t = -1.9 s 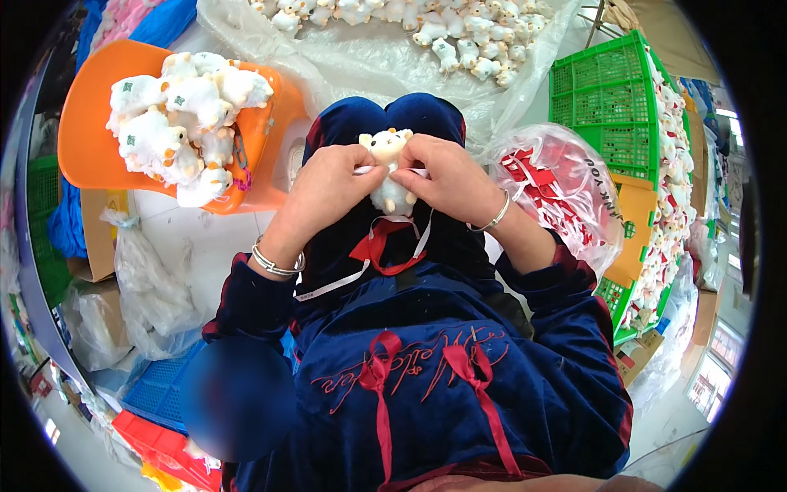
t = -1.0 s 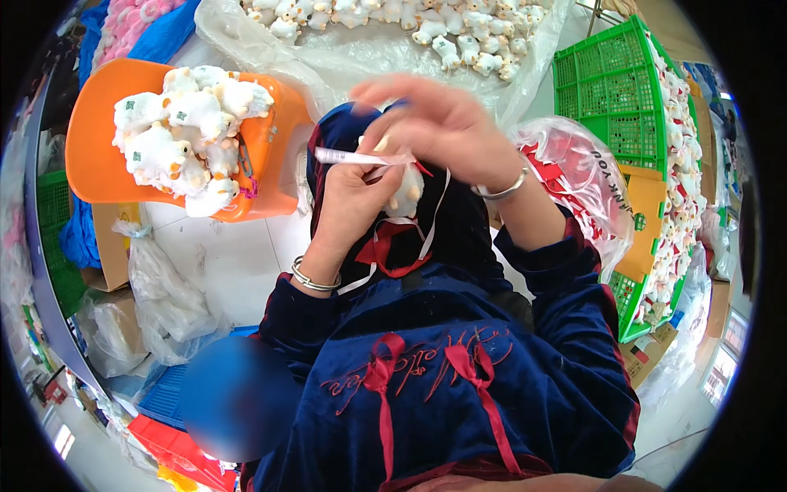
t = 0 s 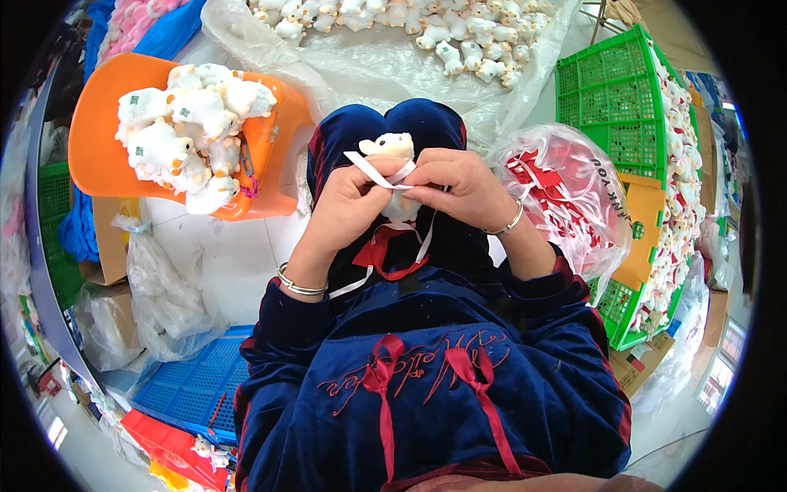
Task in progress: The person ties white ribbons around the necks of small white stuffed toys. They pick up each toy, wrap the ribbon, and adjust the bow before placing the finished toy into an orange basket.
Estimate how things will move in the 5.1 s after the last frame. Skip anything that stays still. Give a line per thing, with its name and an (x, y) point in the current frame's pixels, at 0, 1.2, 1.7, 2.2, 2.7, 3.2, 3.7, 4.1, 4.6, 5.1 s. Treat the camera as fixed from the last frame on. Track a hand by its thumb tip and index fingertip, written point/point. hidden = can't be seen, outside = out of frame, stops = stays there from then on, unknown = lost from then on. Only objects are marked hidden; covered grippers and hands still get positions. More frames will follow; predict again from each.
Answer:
red scarf with white ribbon ends: (392, 181) (404, 160) (398, 168) (390, 161) (389, 167) (391, 166) (395, 163) stops
left hand: (394, 183)/(405, 171) (398, 178)/(398, 170) (396, 176)/(392, 163) (388, 178)/(388, 164) (394, 172)/(392, 157) (389, 163)/(388, 153) (391, 166)/(389, 158) (396, 174)/(393, 168) (395, 179)/(392, 172) (391, 182)/(382, 181)
right hand: (410, 193)/(410, 188) (411, 145)/(416, 151) (416, 186)/(414, 183) (402, 165)/(400, 153) (390, 162)/(382, 154) (419, 194)/(414, 187) (408, 172)/(404, 174) (395, 162)/(391, 152) (421, 167)/(416, 157) (420, 128)/(430, 154)

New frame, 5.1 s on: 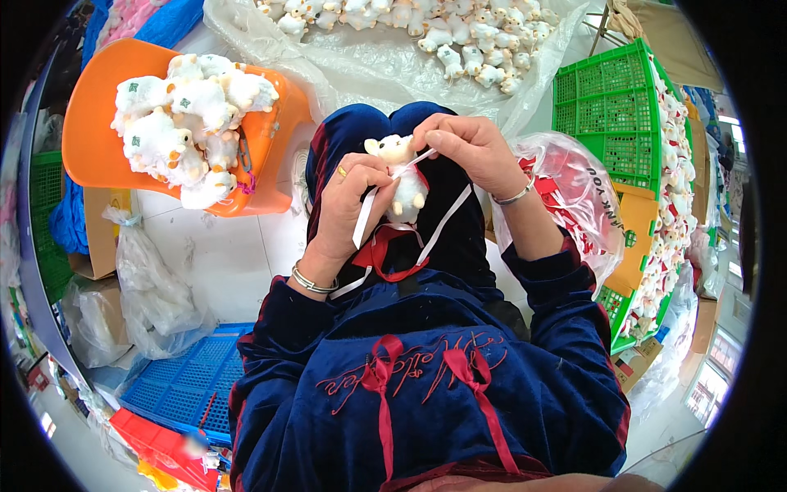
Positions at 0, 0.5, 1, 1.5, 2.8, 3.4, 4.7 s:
left hand: (395, 183)/(386, 182) (379, 185)/(377, 180) (392, 179)/(397, 179) (402, 179)/(400, 177) (411, 174)/(412, 166) (413, 180)/(415, 174) (411, 173)/(417, 164)
right hand: (429, 131)/(437, 157) (398, 179)/(412, 168) (406, 177)/(409, 167) (409, 175)/(412, 173) (432, 164)/(430, 172) (423, 154)/(420, 149) (431, 142)/(432, 145)

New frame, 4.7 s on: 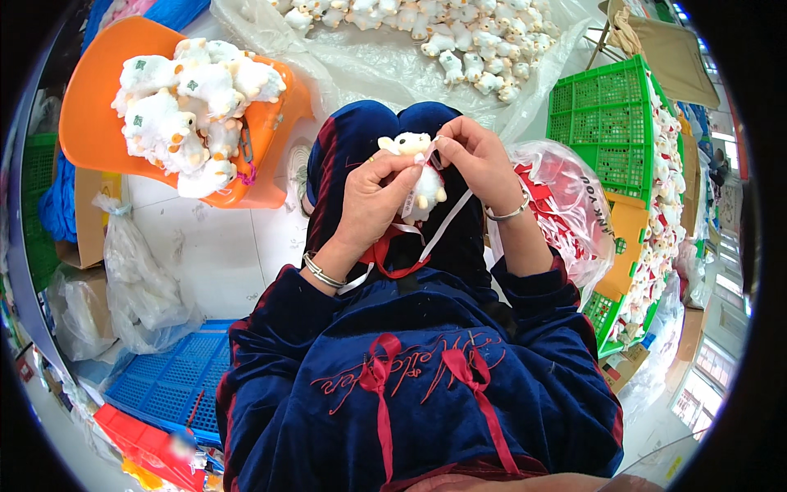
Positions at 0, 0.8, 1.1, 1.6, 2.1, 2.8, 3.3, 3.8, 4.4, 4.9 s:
left hand: (417, 171)/(423, 163) (411, 176)/(414, 174) (425, 174)/(421, 179) (428, 163)/(423, 167) (428, 163)/(423, 167) (428, 169)/(422, 168) (421, 167)/(421, 164) (422, 171)/(424, 166) (408, 171)/(407, 167) (422, 177)/(410, 166)
right hand: (438, 142)/(438, 145) (437, 132)/(434, 135) (427, 140)/(425, 141) (432, 162)/(435, 158) (434, 167)/(438, 160) (433, 168)/(436, 159) (433, 168)/(439, 164) (434, 170)/(438, 165) (458, 161)/(458, 146) (443, 159)/(441, 161)

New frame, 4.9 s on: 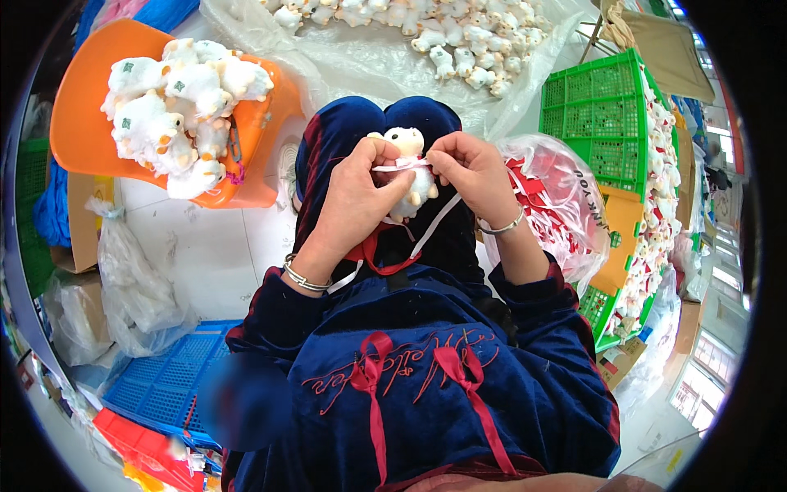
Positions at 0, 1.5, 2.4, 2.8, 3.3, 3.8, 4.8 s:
left hand: (411, 172)/(398, 161) (402, 169)/(390, 171) (384, 169)/(377, 175) (394, 179)/(385, 185) (393, 183)/(387, 183) (388, 197)/(379, 198) (397, 181)/(391, 181)
right hand: (432, 154)/(430, 156) (418, 160)/(413, 159) (424, 152)/(425, 165) (424, 154)/(421, 165) (422, 167)/(413, 167) stops

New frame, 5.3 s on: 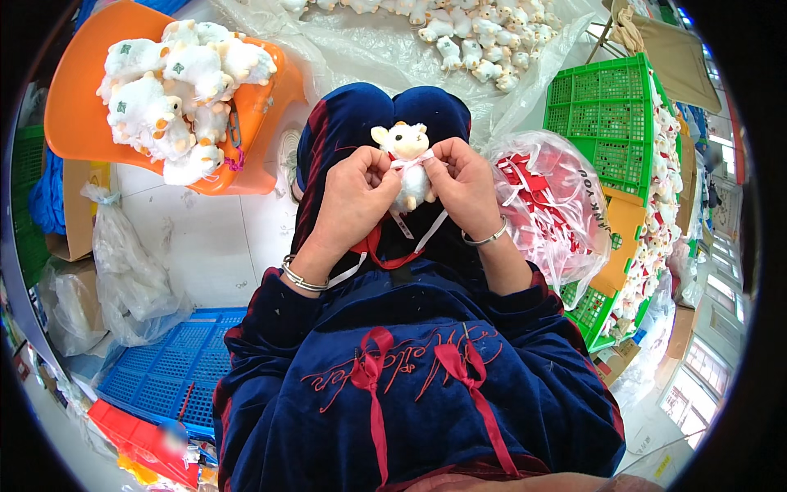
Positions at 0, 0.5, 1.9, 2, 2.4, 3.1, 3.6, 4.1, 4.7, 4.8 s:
left hand: (397, 174)/(387, 176) (396, 172)/(389, 174) (400, 167)/(395, 170) (399, 168)/(395, 171) (406, 154)/(387, 159) (400, 158)/(395, 163) (385, 164)/(389, 173) (396, 166)/(395, 169) (393, 189)/(376, 165) (395, 196)/(375, 163)
right hand: (423, 160)/(425, 162) (422, 160)/(427, 162) (448, 172)/(445, 180) (446, 177)/(446, 181) (452, 149)/(450, 138) (424, 148)/(426, 153) (429, 153)/(420, 165) (424, 162)/(421, 170) (420, 188)/(432, 170) (415, 201)/(429, 159)

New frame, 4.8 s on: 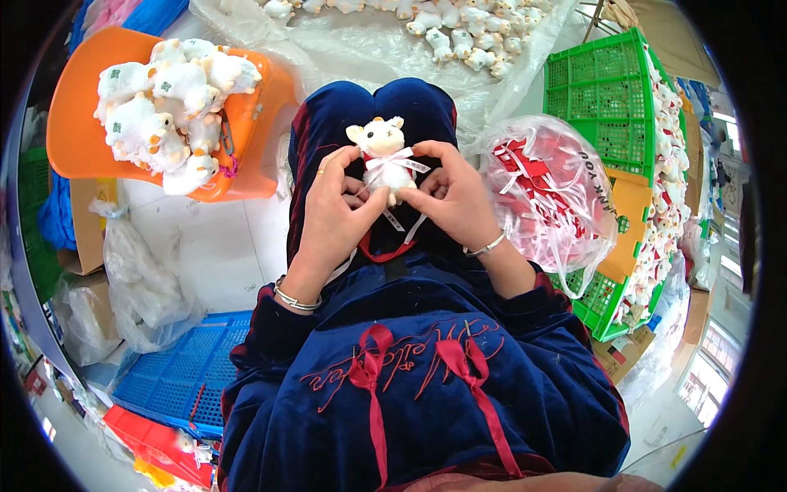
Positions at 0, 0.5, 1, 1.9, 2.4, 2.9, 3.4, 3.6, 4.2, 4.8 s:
white stuffed toy: (386, 160) (383, 159) (407, 151) (671, 154) hidden hidden hidden hidden hidden hidden
red scarf with white ribbon ends: (390, 162) (386, 166) (410, 141) hidden hidden hidden hidden hidden hidden hidden
white stuffed toy with green patch: (138, 127) (138, 127) (138, 127) (138, 127) (138, 127) (138, 127) (137, 122) (136, 122) (126, 155) (376, 251)
red scarf with white ribbon ends: (380, 258) (380, 258) (380, 258) (380, 258) (380, 258) (380, 258) (400, 242) (422, 246) (447, 162) (400, 206)
left hand: (383, 191)/(361, 159) (378, 185)/(369, 171) (405, 201)/(383, 154) (367, 172)/(365, 133) (379, 195)/(381, 190) (203, 146)/(196, 139) (178, 125)/(130, 127) (181, 123)/(124, 128) (133, 184)/(104, 184) (393, 225)/(405, 181)
right hand: (403, 194)/(415, 151) (393, 198)/(401, 156) (404, 187)/(427, 138) (672, 174)/(663, 149) (491, 158)/(486, 151) (413, 249)/(401, 218) (435, 254)/(438, 245) (453, 264)/(455, 254) (461, 177)/(445, 171) (413, 216)/(404, 210)

